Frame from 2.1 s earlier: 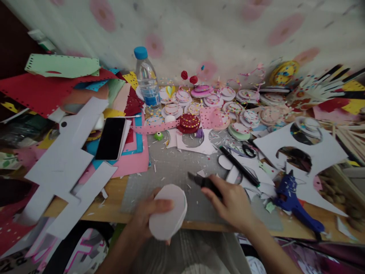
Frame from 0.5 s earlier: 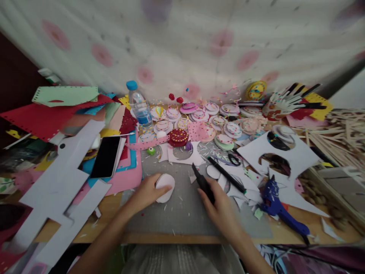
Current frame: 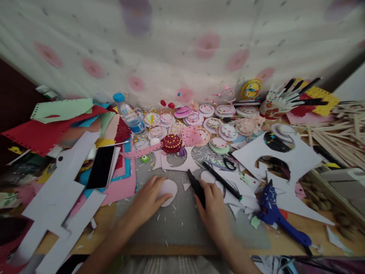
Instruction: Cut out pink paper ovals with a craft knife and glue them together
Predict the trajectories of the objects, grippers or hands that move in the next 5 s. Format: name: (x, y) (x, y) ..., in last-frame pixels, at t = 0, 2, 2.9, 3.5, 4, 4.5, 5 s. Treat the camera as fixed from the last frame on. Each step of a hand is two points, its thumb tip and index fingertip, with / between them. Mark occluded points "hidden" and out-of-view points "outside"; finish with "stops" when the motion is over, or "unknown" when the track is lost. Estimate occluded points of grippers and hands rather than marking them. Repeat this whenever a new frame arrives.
black craft knife: (197, 190) (184, 185) stops
blue hot glue gun: (275, 212) hidden (191, 201) stops
thick pale pink paper oval stack: (167, 193) (169, 234) (167, 228) stops
left hand: (169, 193)/(168, 179) (170, 243)/(172, 211) (170, 240)/(169, 206) stops

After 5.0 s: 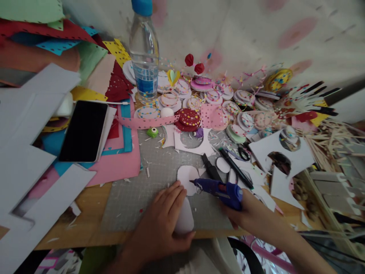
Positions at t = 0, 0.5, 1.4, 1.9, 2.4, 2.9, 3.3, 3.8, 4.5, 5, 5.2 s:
blue hot glue gun: (223, 191) (231, 175) (228, 173) (232, 178) (234, 187) (232, 197) (227, 198) (218, 195) (210, 183) (209, 175) (210, 171)
thick pale pink paper oval stack: (184, 216) (184, 217) (184, 215) (184, 215) (185, 215) (185, 216) (184, 215) (154, 201) (151, 200) stops
left hand: (184, 226)/(188, 191) (184, 227)/(187, 191) (184, 224)/(188, 190) (184, 224)/(187, 190) (185, 225)/(188, 191) (185, 225)/(189, 190) (184, 225)/(186, 188) (144, 203)/(161, 178) (137, 198)/(159, 179) stops
right hand: (220, 204)/(228, 212) (220, 188)/(224, 192) (219, 186)/(226, 191) (222, 191)/(231, 198) (226, 201)/(236, 209) (228, 212)/(234, 215) (223, 215)/(226, 216) (216, 212)/(217, 213) (210, 200)/(210, 202) (207, 191)/(207, 191) (207, 189)/(211, 191)

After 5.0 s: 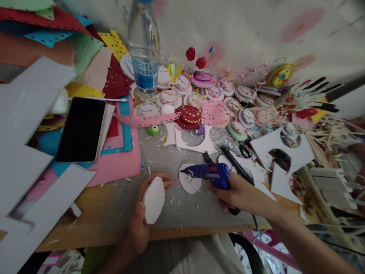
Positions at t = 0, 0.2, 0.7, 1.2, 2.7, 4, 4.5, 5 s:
blue hot glue gun: (212, 173) (213, 170) (220, 166) (244, 166) (231, 168) (274, 210) (281, 191) (290, 194)
thick pale pink paper oval stack: (154, 200) (154, 200) (154, 200) (155, 200) (156, 201) (157, 199) (158, 198) (162, 200)
left hand: (141, 198)/(163, 177) (140, 199)/(163, 178) (142, 198)/(163, 177) (141, 198)/(163, 177) (145, 197)/(164, 177) (150, 198)/(159, 176) (150, 198)/(157, 176) (158, 204)/(159, 175)
right hand: (209, 189)/(210, 189) (210, 187)/(213, 189) (215, 185)/(220, 187) (228, 183)/(234, 189) (222, 185)/(234, 190) (265, 222)/(257, 200) (277, 196)/(277, 185) unknown

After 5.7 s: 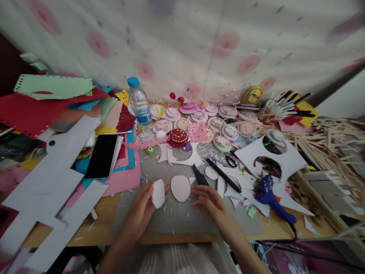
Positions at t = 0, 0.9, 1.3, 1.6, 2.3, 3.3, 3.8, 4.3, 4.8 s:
thick pale pink paper oval stack: (158, 193) (157, 198) (161, 202) (165, 200) (174, 200) (175, 201) (166, 196) (169, 194) (170, 197)
thin pale pink paper oval: (180, 188) (183, 190) (180, 192) (187, 191) (182, 195) (179, 200) (168, 194) (169, 189) (170, 193)
left hand: (153, 184)/(160, 182) (154, 199)/(157, 180) (154, 202)/(162, 182) (168, 217)/(161, 180) (182, 219)/(164, 183) (185, 228)/(164, 184) (158, 205)/(161, 177) (156, 187)/(166, 178) (157, 189)/(168, 184)
right hand: (199, 194)/(197, 189) (191, 187)/(192, 188) (185, 192)/(187, 182) (189, 191)/(190, 182) (183, 202)/(177, 190) (188, 242)/(175, 190) (180, 241)/(171, 187) (187, 211)/(186, 197) (193, 211)/(191, 211)

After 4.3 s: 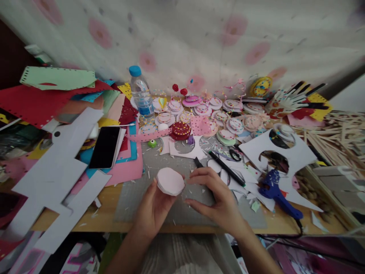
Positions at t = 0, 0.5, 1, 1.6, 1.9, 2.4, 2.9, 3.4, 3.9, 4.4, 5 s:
thick pale pink paper oval stack: (170, 183) (170, 187) (163, 187) (165, 189) (160, 187) (166, 194) (174, 197) (174, 198) (178, 202) (177, 215) (176, 213)
thin pale pink paper oval: (171, 180) (171, 184) (165, 185) (167, 187) (162, 185) (167, 193) (174, 197) (174, 198) (178, 203) (178, 216) (177, 214)
left hand: (157, 176)/(168, 168) (158, 179)/(169, 174) (151, 183)/(162, 174) (154, 189)/(162, 174) (148, 186)/(158, 174) (164, 204)/(161, 174) (175, 209)/(166, 178) (167, 200)/(167, 199) (173, 202)/(171, 204) (176, 214)/(174, 224) (173, 216)/(173, 227)
right hand: (187, 200)/(187, 185) (194, 199)/(192, 198) (195, 189)/(187, 190) (198, 184)/(197, 202) (197, 188)/(194, 195) (207, 189)/(201, 198) (181, 200)/(177, 194) (179, 205)/(176, 195) (181, 201)/(180, 201) (182, 197)/(178, 194) (183, 209)/(184, 211)

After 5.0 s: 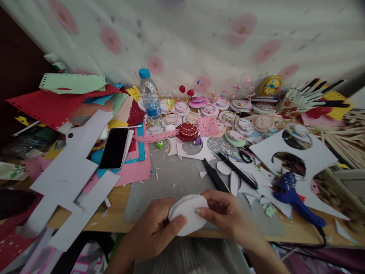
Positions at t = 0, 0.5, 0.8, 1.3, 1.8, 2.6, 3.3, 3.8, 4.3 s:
thick pale pink paper oval stack: (188, 214) (187, 213) (186, 209) (150, 201) (161, 202) (180, 205) (178, 213) (169, 199) (168, 205)
thin pale pink paper oval: (189, 215) (188, 215) (187, 211) (150, 202) (161, 204) (180, 207) (178, 214) (169, 200) (168, 205)
left hand: (185, 217)/(185, 229) (184, 212)/(176, 229) (183, 208)/(177, 223) (146, 195)/(150, 190) unknown
right hand: (196, 210)/(196, 212) (193, 209)/(195, 215) (191, 202)/(191, 209) (218, 188)/(214, 201) (214, 188)/(211, 182) (193, 208)/(195, 216) (201, 199)/(194, 197) (203, 178)/(205, 196) (103, 164)/(120, 162)

